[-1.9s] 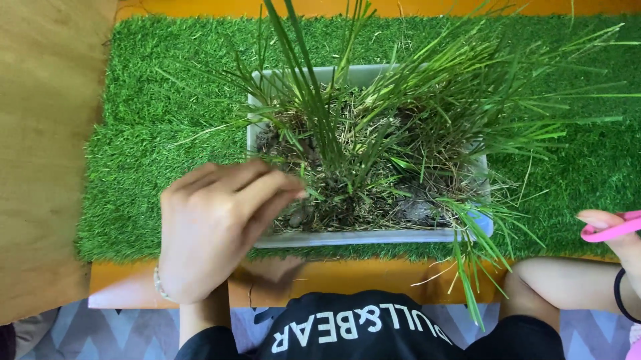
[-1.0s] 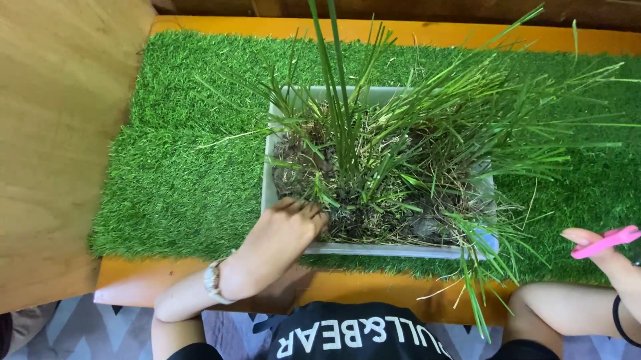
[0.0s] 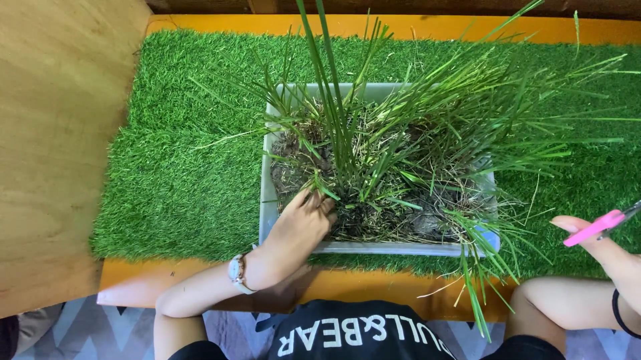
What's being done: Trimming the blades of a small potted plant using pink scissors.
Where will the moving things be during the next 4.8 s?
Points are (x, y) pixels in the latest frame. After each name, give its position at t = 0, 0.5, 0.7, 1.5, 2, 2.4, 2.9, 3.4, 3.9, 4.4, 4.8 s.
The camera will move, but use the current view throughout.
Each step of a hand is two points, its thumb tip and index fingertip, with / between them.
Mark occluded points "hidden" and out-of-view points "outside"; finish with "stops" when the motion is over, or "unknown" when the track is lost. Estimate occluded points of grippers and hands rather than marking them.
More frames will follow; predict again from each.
pink scissors: (608, 222) (576, 188) (511, 194) (468, 176) (453, 175) (444, 172) (446, 177) (443, 184) (440, 194) (434, 203) (475, 173)
left hand: (312, 219)/(319, 217) (324, 223)/(345, 205) (357, 191)/(364, 175) (383, 174)/(378, 174) (383, 174)/(376, 174) (387, 179)/(379, 183) (390, 180)/(381, 184) (390, 182)/(383, 186) (397, 194)/(392, 193) (388, 199)/(393, 192) (388, 178)/(384, 169)
right hand: (578, 242)/(557, 225) (527, 227)/(601, 152) (484, 256)/(520, 164) (459, 221)/(473, 192) (448, 227)/(465, 191) (447, 234)/(466, 181) (446, 244)/(471, 190) (447, 246)/(465, 193) (438, 236)/(462, 203) (436, 250)/(455, 207) (466, 207)/(490, 181)

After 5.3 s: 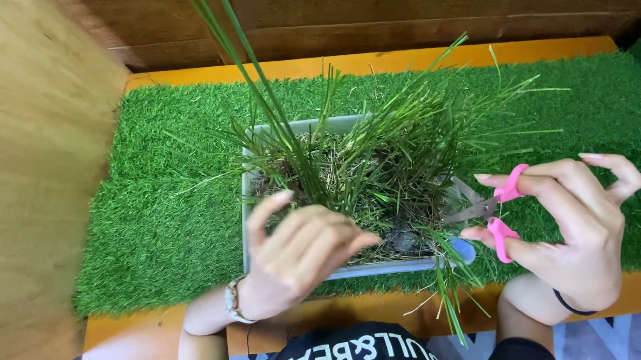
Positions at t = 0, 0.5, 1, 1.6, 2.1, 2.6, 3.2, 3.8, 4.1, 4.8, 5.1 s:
pink scissors: (491, 209) (542, 197) (555, 211) (528, 228) (488, 213) (455, 217) (458, 206) (465, 208) (445, 211) (438, 209) (445, 209)
left hand: (373, 232)/(356, 228) (390, 246)/(390, 241) (406, 209)/(403, 206) (400, 204)/(398, 206) (396, 203)/(392, 211) (387, 198)/(385, 208) (386, 200)/(387, 209) (347, 217)/(350, 213) (357, 219)/(358, 212) (359, 208)/(364, 195) (360, 209)/(365, 198)
right hand: (470, 230)/(496, 198) (498, 224)/(542, 153) (508, 241)/(555, 167) (537, 262)/(550, 221) (511, 244)/(535, 223) (481, 238)/(499, 210) (487, 240)/(503, 205) (445, 279)/(475, 209) (421, 280)/(440, 221) (421, 278)/(437, 215) (420, 261)/(441, 229)

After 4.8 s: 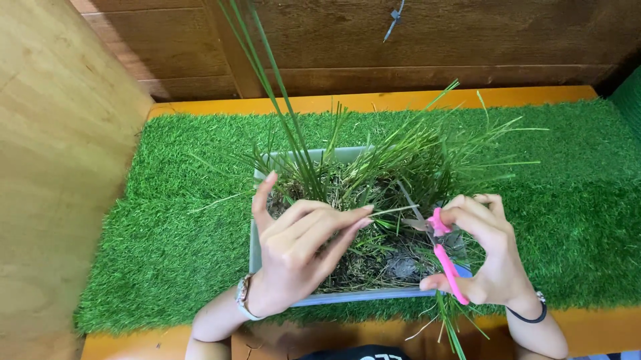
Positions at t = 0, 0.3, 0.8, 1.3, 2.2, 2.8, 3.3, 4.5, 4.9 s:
pink scissors: (432, 228) (438, 228) (425, 235) (415, 242) (418, 243) (435, 236) (426, 244) (413, 254) (460, 242)
pale dry grass stem: (393, 210) (389, 212) (385, 221) (382, 228) (383, 226) (384, 224) (390, 226) hidden hidden
left hand: (361, 221)/(366, 209) (361, 222)/(366, 211) (365, 227)/(372, 216) (368, 231)/(372, 222) (373, 244)/(371, 218) (363, 231)/(367, 221) (365, 233)/(367, 224) (370, 246)/(371, 240) (361, 230)/(362, 224)
right hand: (417, 293)/(432, 234) (416, 276)/(435, 246) (412, 294)/(432, 244) (406, 296)/(427, 253) (409, 288)/(429, 259) (419, 278)/(445, 254) (415, 295)/(438, 251) (404, 298)/(428, 259) (437, 274)/(462, 245)

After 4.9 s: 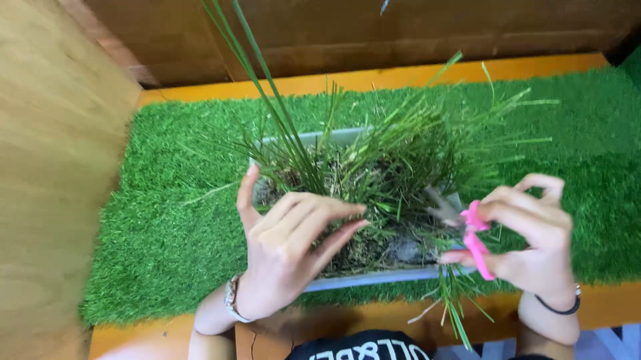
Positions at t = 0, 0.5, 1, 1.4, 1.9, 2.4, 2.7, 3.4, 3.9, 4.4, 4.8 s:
pink scissors: (464, 223) (517, 225) (562, 219) (542, 222) (540, 224) (531, 228) (524, 247) (450, 243) (440, 242) (500, 233) (446, 210)
left hand: (359, 215)/(359, 208) (406, 246)/(400, 234) (402, 221)/(420, 211) (391, 226)/(394, 216) (388, 210)/(396, 193) (392, 212)/(398, 195) (400, 219)/(404, 207) (390, 233)/(399, 219) (387, 234)/(394, 223) (380, 227)/(378, 214) (349, 217)/(339, 207)
right hand: (440, 256)/(466, 226) (505, 250)/(527, 238) (539, 255)/(579, 226) (534, 247)/(549, 251) (543, 251)/(561, 246) (527, 247)/(560, 248) (529, 277)/(546, 258) (480, 255)/(488, 257) (479, 245)/(486, 259) (504, 271)/(542, 238) (428, 269)/(457, 217)

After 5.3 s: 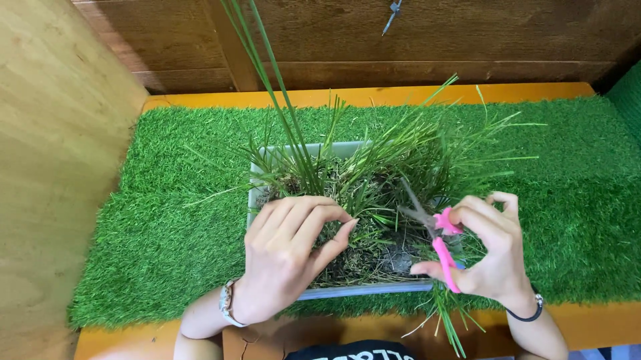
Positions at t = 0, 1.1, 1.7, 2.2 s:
pink scissors: (433, 224) (421, 240) (414, 249) (406, 254)
thin green grass blade: (373, 210) (376, 233) (380, 238) hidden
left hand: (350, 225)/(341, 217) (360, 233)/(355, 223) (366, 236)/(362, 228) (367, 242)/(362, 235)
right hand: (410, 272)/(441, 237) (401, 279)/(433, 259) (399, 300)/(426, 260) (391, 296)/(423, 269)

